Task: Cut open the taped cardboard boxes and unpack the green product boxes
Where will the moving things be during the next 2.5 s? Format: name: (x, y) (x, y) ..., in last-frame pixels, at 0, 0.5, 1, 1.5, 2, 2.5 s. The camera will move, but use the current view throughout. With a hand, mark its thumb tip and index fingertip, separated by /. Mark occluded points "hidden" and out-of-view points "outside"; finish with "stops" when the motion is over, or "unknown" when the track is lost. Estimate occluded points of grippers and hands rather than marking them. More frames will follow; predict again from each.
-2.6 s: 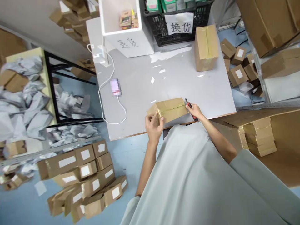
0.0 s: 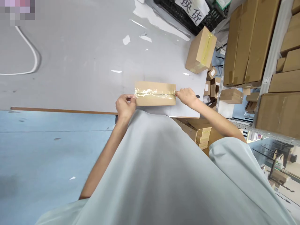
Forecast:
small taped cardboard box: (155, 94) (156, 94) (147, 93) (160, 96) (158, 98) (150, 99)
red and black utility knife: (186, 95) (189, 98) (176, 106) (181, 101) (179, 100) (170, 102)
left hand: (135, 97)/(135, 98) (135, 95)/(134, 96) (118, 93)/(116, 96) (143, 98)/(141, 100) (142, 98)/(139, 101) unknown
right hand: (179, 95)/(177, 96) (183, 98)/(181, 97) (171, 98)/(172, 106) (173, 97)/(178, 106) (172, 97)/(175, 105) (164, 100)/(166, 98)

